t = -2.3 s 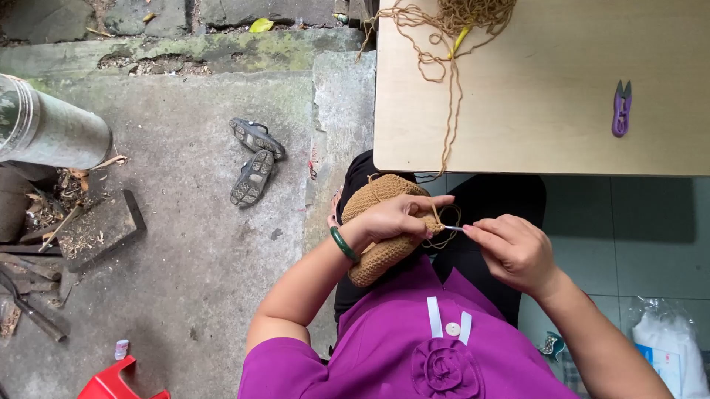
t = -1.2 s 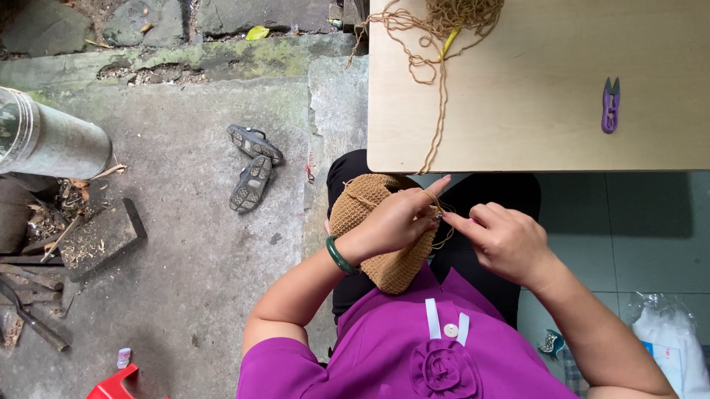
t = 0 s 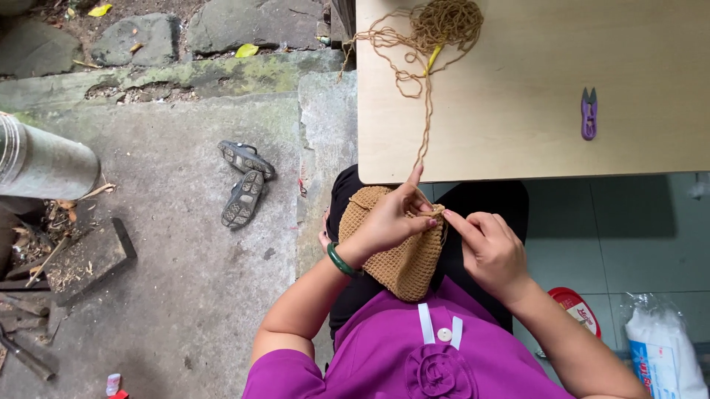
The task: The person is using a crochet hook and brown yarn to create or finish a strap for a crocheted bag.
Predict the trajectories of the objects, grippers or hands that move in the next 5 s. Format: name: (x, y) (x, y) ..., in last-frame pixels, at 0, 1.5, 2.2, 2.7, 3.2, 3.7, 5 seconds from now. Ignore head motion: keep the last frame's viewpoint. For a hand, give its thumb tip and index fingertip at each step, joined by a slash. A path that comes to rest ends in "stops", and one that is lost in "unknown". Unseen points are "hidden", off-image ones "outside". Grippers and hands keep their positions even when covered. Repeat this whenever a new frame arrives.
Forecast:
pink-handled crochet hook: (457, 219) (461, 227) (458, 220) (468, 229) (450, 211) (466, 220) (475, 219)
left hand: (433, 224)/(419, 163) (423, 232)/(456, 202) (423, 232)/(453, 194) (430, 234)/(454, 207) (440, 225)/(447, 208) (436, 225)/(447, 181) (443, 217)/(434, 160)
right hand: (464, 224)/(447, 214) (471, 230)/(462, 230) (468, 224)/(458, 218) (476, 232)/(467, 226) (456, 215)/(445, 206) (474, 223)/(449, 213) (483, 224)/(463, 215)

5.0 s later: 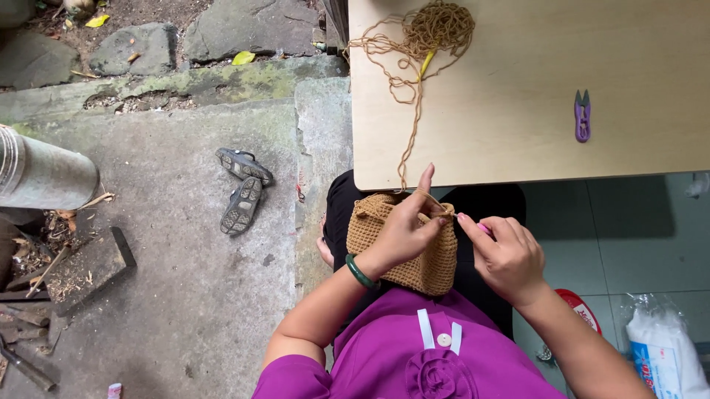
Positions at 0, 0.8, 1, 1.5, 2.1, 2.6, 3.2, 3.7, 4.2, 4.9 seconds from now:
brown crocheted bag: (402, 246) (401, 250) (401, 255) (387, 258) (385, 258) (396, 255) (390, 259) (391, 252) (394, 251) (398, 251)
pink-handled crochet hook: (473, 224) (458, 217) (462, 223) (472, 241) (464, 229) (459, 217) (457, 230) (448, 225) (468, 231) (458, 226)
left hand: (441, 223)/(431, 165) (453, 232)/(442, 175) (446, 234)/(441, 176) (436, 242)/(457, 203) (433, 239)/(453, 194) (448, 231)/(449, 214) (439, 236)/(447, 188) (441, 233)/(419, 179) (440, 230)/(432, 182) (453, 243)/(448, 182)
right hand: (480, 229)/(461, 220) (463, 224)/(461, 211) (461, 228)/(457, 221) (481, 241)/(477, 242) (473, 232)/(467, 230) (460, 220)/(450, 202) (473, 232)/(452, 225) (449, 229)/(453, 216) (473, 240)/(463, 232) (460, 229)/(460, 217)

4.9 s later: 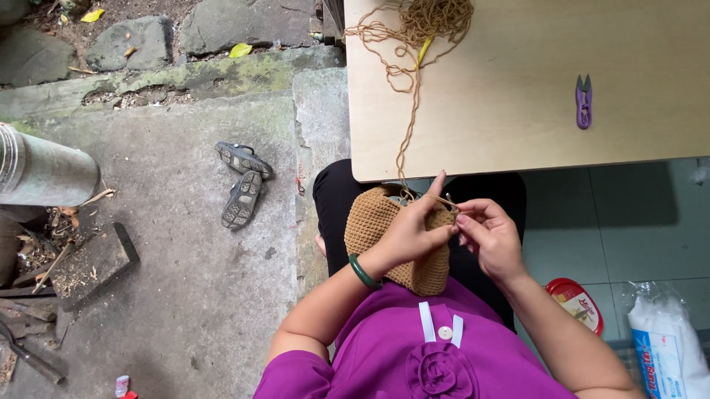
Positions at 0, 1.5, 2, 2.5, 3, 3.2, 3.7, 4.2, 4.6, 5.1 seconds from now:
brown crocheted bag: (397, 242) (313, 232) (380, 245) (382, 246) (376, 241) (371, 242) (382, 246) (380, 245) (382, 249) (388, 255)
pink-handled crochet hook: (457, 215) (347, 258) (438, 197) (442, 215) (447, 215) (443, 217) (441, 222) (458, 222) (452, 225) (454, 220)
left hand: (452, 232)/(447, 170) (351, 255)/(316, 236) (426, 215)/(430, 198) (436, 230)/(429, 214) (435, 226)/(436, 178) (435, 228)/(434, 184) (433, 226)/(418, 177) (436, 219)/(445, 203) (436, 230)/(446, 185) (439, 231)/(439, 221)
right hand: (460, 218)/(459, 206) (355, 262)/(335, 269) (443, 203)/(436, 194) (458, 210)/(440, 209) (457, 222)/(438, 212) (446, 224)/(434, 219) (439, 225)/(440, 206) (472, 230)/(461, 225) (451, 224)/(439, 209) (459, 222)/(452, 219)

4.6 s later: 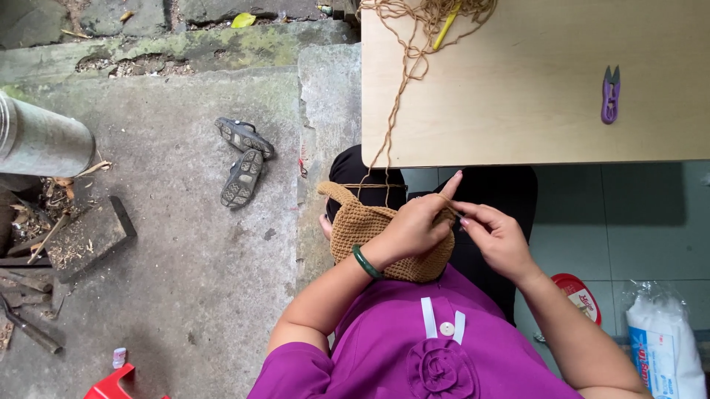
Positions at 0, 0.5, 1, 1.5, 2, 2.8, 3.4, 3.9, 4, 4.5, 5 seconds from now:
brown crocheted bag: (388, 239) (395, 245) (395, 247) (391, 244) (391, 256) (394, 241) (421, 219) (363, 238) (373, 236) (374, 234) (392, 254)
pink-handled crochet hook: (461, 218) (466, 213) (475, 228) (435, 203) (456, 222) (442, 200) (441, 210) (435, 198) (429, 194) (438, 194) (437, 214)
left hand: (445, 223)/(458, 176) (449, 224)/(449, 214) (437, 233)/(450, 231) (418, 221)/(431, 209) (428, 224)/(440, 209) (437, 202)/(439, 190) (429, 209)/(425, 153) (398, 201)/(403, 142) (400, 199)/(407, 168) (410, 198)/(416, 146) (420, 220)/(440, 180)
right hand: (461, 217)/(450, 201) (470, 216)/(464, 212) (493, 226)/(484, 231) (446, 208)/(434, 203) (471, 226)/(446, 219) (446, 204)/(451, 189) (444, 217)/(451, 205) (443, 205)/(433, 202) (434, 199)/(426, 197) (452, 201)/(441, 201) (448, 218)/(431, 205)

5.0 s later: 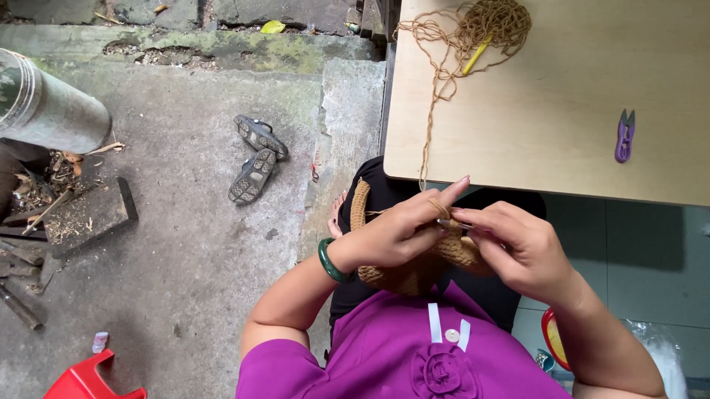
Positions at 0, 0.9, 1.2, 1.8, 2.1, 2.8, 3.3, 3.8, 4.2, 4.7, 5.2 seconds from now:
brown crocheted bag: (415, 257) (403, 238) (409, 245) (402, 244) (405, 246) (405, 241) (403, 242) (410, 243) (409, 244) (404, 248) (399, 251)
pink-handled crochet hook: (461, 225) (461, 198) (462, 201) (457, 200) (456, 199) (445, 195) (444, 194) (448, 197) (459, 201) (463, 208) (470, 224)
left hand: (445, 229)/(471, 192) (406, 206)/(415, 176) (390, 197)/(391, 193) (358, 161)/(355, 159) (360, 165)/(367, 165) (397, 205)/(388, 194) (415, 200)/(423, 205) (440, 205)/(441, 167) (443, 214)/(445, 189) (444, 228)/(443, 219) (431, 236)/(469, 218)
right hand: (472, 230)/(457, 215) (467, 205)/(458, 187) (467, 208)/(458, 189) (458, 203)/(455, 187) (457, 204)/(454, 187) (446, 201)/(443, 184) (445, 199)/(438, 183) (451, 200)/(447, 177) (459, 203)/(464, 178) (472, 208)/(466, 204) (487, 224)/(478, 219)

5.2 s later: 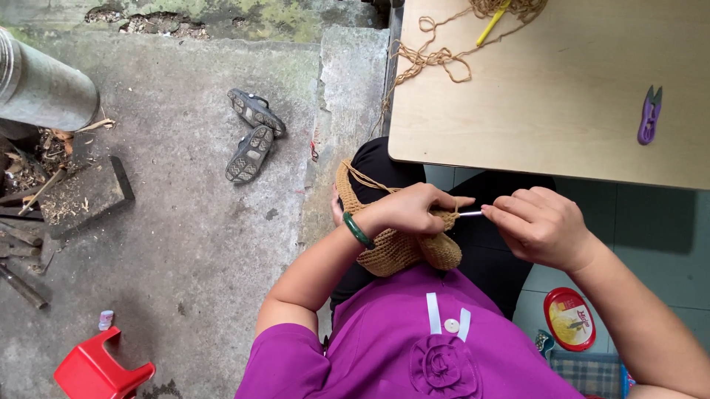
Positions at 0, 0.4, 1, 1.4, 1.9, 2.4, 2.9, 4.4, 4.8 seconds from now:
brown crocheted bag: (402, 239) (414, 234) (387, 252) (394, 235) (389, 242) (399, 243) (402, 233) (426, 238) (431, 239)
pink-handled crochet hook: (477, 213) (466, 194) (420, 202) (447, 173) (465, 207) (465, 203) (453, 199) (464, 202) (485, 199)
left hand: (435, 225)/(476, 205) (453, 209)/(466, 172) (413, 214)/(432, 172) (431, 196)/(443, 186) (440, 208)/(444, 202) (438, 196)/(438, 193) (441, 197)/(454, 179) (444, 201)/(445, 186) (453, 187)/(463, 181)
right hand: (495, 213)/(486, 208) (474, 197)/(466, 185) (433, 209)/(421, 202) (456, 187)/(447, 176) (488, 207)/(452, 200) (476, 211)/(448, 192) (468, 217)/(446, 202) (470, 208)/(464, 202) (500, 205)/(486, 204)

